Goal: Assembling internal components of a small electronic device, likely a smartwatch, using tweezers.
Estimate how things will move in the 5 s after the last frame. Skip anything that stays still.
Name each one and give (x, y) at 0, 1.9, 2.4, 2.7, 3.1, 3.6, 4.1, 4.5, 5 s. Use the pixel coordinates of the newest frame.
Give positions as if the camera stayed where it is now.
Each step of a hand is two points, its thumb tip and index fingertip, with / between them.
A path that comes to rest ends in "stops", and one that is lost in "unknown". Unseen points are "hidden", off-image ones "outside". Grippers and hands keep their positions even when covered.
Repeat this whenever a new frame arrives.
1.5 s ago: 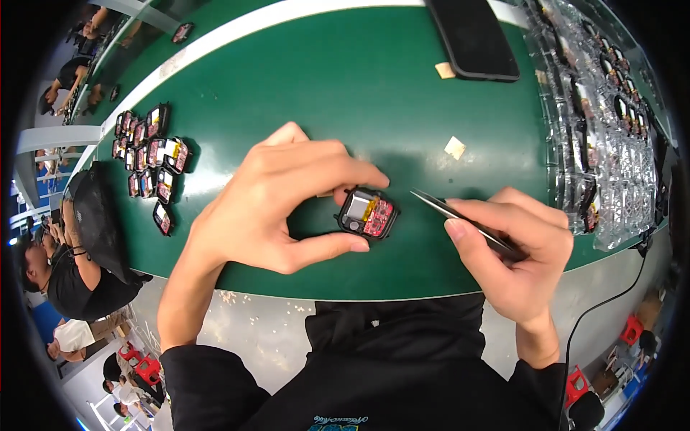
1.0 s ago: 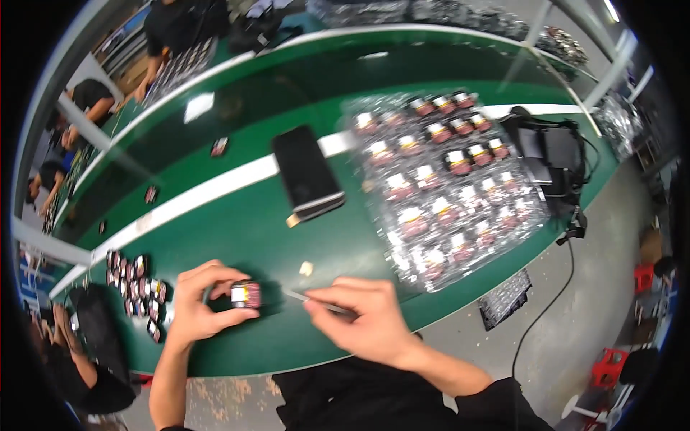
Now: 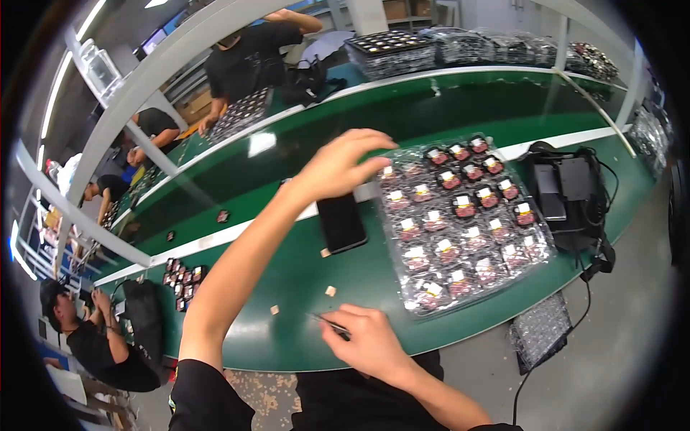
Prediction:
metal tweezers: (333, 324) (338, 321) (354, 301) (343, 306) (340, 319) (330, 334) (326, 334) (317, 333) (318, 336)
open black smartwatch case: hidden hidden (251, 329) (258, 324) (267, 325) (286, 334) (288, 335) stops
left hand: (386, 166)/(392, 147) (186, 232)/(177, 227) (293, 345)/(289, 306) (301, 345)/(267, 308) (294, 348)/(275, 318) (300, 360)/(290, 326) (299, 363)/(289, 326) (300, 361)/(287, 326) (291, 367)/(286, 330)
right hand: (323, 327)/(322, 318) (330, 322)/(331, 314) (355, 310)/(353, 298) (347, 316)/(344, 301) (340, 323)/(337, 309) (328, 335)/(320, 329) (326, 336)/(316, 329) stops

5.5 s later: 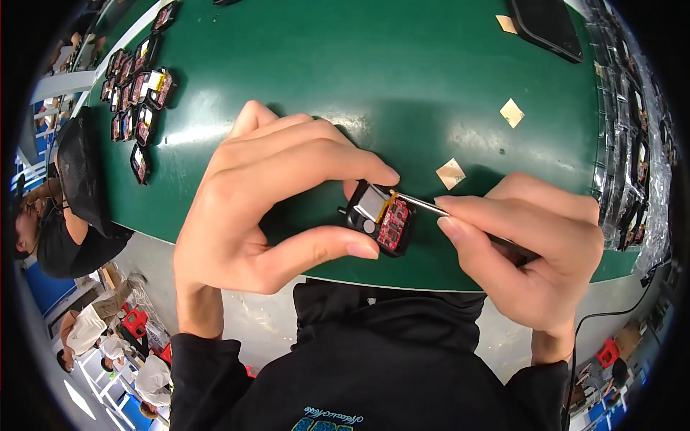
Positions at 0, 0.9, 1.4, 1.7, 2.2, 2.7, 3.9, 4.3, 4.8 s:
metal tweezers: (461, 224) (495, 225) (500, 235) (482, 215) (500, 223) (497, 215) (501, 228) (483, 215) (458, 203)
open black smartwatch case: (381, 218) (382, 209) (320, 154) hidden (669, 198) stops
open black smartwatch case: (166, 15) (166, 15) (166, 15) (166, 15) (166, 15) (169, 20) (405, 201) (403, 200) (401, 195)
left hand: (375, 282)/(359, 179) (362, 252)/(372, 173) (348, 222)/(309, 84) unknown
right hand: (460, 223)/(447, 204) (482, 226)/(483, 201) (486, 232)/(489, 209) (476, 219)/(471, 197) (489, 230)/(489, 210) (480, 214)/(485, 191) (488, 223)/(491, 210) (469, 211)/(468, 196) (469, 215)/(469, 184)

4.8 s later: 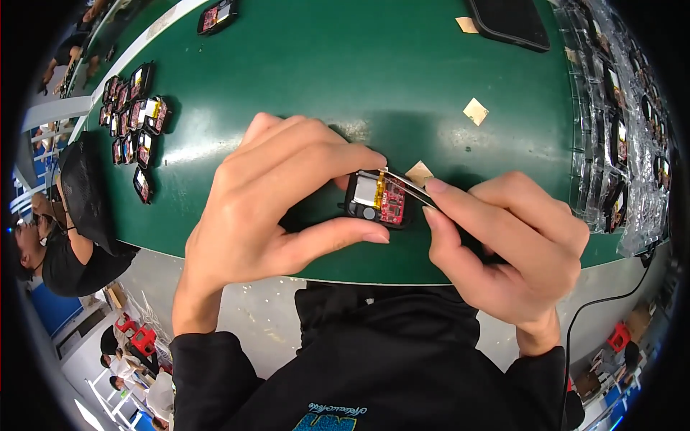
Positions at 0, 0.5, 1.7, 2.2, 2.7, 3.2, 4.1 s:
metal tweezers: (431, 201) (441, 212) (446, 219) (437, 220) (511, 229) (476, 219) (470, 222)
open black smartwatch case: (376, 198) (371, 214) (369, 218) (369, 222) (375, 207) (661, 200) (669, 224)
left hand: (373, 245)/(368, 162) (355, 266)/(358, 171) (359, 265)/(366, 181) (362, 269)/(366, 187) (361, 237)/(373, 169) (636, 215)/(664, 173) outside
right hand: (445, 211)/(437, 183) (448, 215)/(437, 194) (450, 219)/(436, 200) (447, 221)/(433, 201) (496, 222)/(504, 201) (469, 225)/(474, 203) (461, 233)/(470, 215)

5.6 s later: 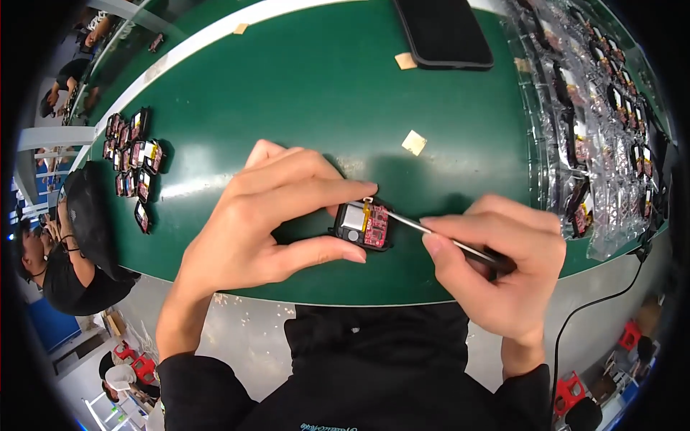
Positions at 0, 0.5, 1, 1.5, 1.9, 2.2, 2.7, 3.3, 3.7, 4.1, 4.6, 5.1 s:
metal tweezers: (446, 239) (431, 231) (409, 225) (432, 241) (428, 242) (430, 244) (427, 247) (456, 243) (440, 244) (420, 229) (441, 239) (433, 235)
open black smartwatch case: (363, 224) (361, 226) (362, 224) (356, 237) (354, 240) (354, 243) (350, 243) (355, 230) (315, 192) (632, 200) stops
open black smartwatch case: (156, 42) (156, 42) (156, 42) (156, 42) (156, 42) (156, 42) (156, 42) (156, 42) (156, 42) (156, 42) (156, 42) outside
left hand: (350, 270)/(355, 190) (349, 278)/(353, 190) (351, 272)/(350, 194) (346, 289)/(350, 202) (352, 286)/(352, 210) (344, 287)/(348, 216) (341, 287)/(345, 217) (342, 266)/(355, 203) (330, 235)/(317, 139) (626, 221)/(642, 190) (523, 1)/outside (256, 1)/outside
right hand: (435, 237)/(432, 221) (426, 237)/(420, 219) (422, 233)/(412, 206) (427, 241)/(416, 221) (423, 241)/(409, 224) (424, 243)/(409, 224) (420, 244)/(408, 224) (443, 242)/(445, 219) (424, 240)/(427, 220) (418, 239)/(416, 219) (431, 242)/(430, 219) (421, 239)/(422, 219)

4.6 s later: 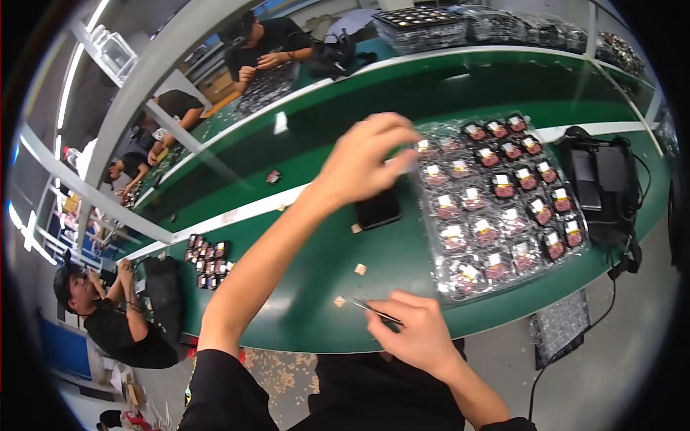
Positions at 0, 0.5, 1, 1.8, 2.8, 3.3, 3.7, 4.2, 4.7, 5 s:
metal tweezers: (377, 314) (376, 313) (385, 314) (376, 301) (366, 301) (369, 305) (372, 307) (367, 309) (379, 299) (364, 298)
open black smartwatch case: (273, 177) (273, 175) (326, 276) (338, 302) (338, 304) (333, 306) (334, 306) (333, 308) (337, 306) (315, 282)
left hand: (410, 156)/(418, 140) (283, 179)/(269, 165) (326, 294)/(334, 254) (334, 326)/(338, 285) (333, 328)/(334, 287) (327, 329)/(331, 291) (328, 330)/(332, 292) (327, 328)/(332, 295) (333, 325)/(337, 291) (324, 302)/(315, 262)
right hand: (371, 315)/(369, 303) (370, 316)/(369, 305) (377, 314)/(374, 302) (373, 303)/(370, 297) (374, 306)/(363, 292) (372, 308)/(361, 295) (372, 308)/(361, 297) (373, 310)/(361, 299) (373, 298)/(370, 289) (360, 299)/(358, 289)

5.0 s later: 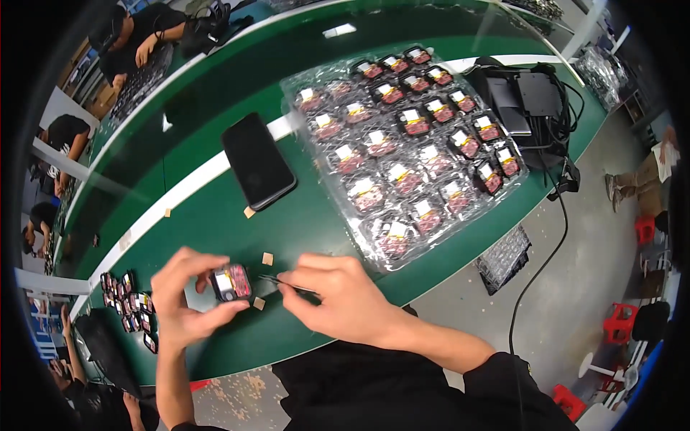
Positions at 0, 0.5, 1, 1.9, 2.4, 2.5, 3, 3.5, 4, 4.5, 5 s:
metal tweezers: (291, 286) (292, 284) (306, 281) (258, 360) outside (269, 360) (306, 279) (300, 285) (300, 283) (290, 285) (300, 290)
open black smartwatch case: (231, 283) (434, 153) (436, 158) (436, 158) (436, 158) (436, 158) (436, 158) hidden hidden hidden hidden
open black smartwatch case: (96, 240) (96, 240) (96, 240) (137, 217) (226, 292) (219, 292) (254, 295) (260, 296) (259, 294) (259, 295) (260, 301)
left hand: (249, 303)/(223, 260) (429, 169)/(447, 135) (171, 172)/(165, 161) (156, 214)/(145, 189) (259, 293)/(254, 258) (255, 298)/(242, 258) (269, 316)/(261, 277) (268, 324)/(257, 277) (268, 323)/(253, 276) (265, 322)/(251, 278) (263, 330)/(254, 285)
right hand: (288, 287)/(282, 276) (287, 288)/(282, 279) (297, 284)/(293, 273) (284, 380)/(227, 332) outside/(208, 425) (272, 367)/(260, 345) (301, 281)/(293, 270) (297, 286)/(288, 280) (302, 284)/(286, 274) (298, 287)/(280, 276) (300, 292)/(286, 285)

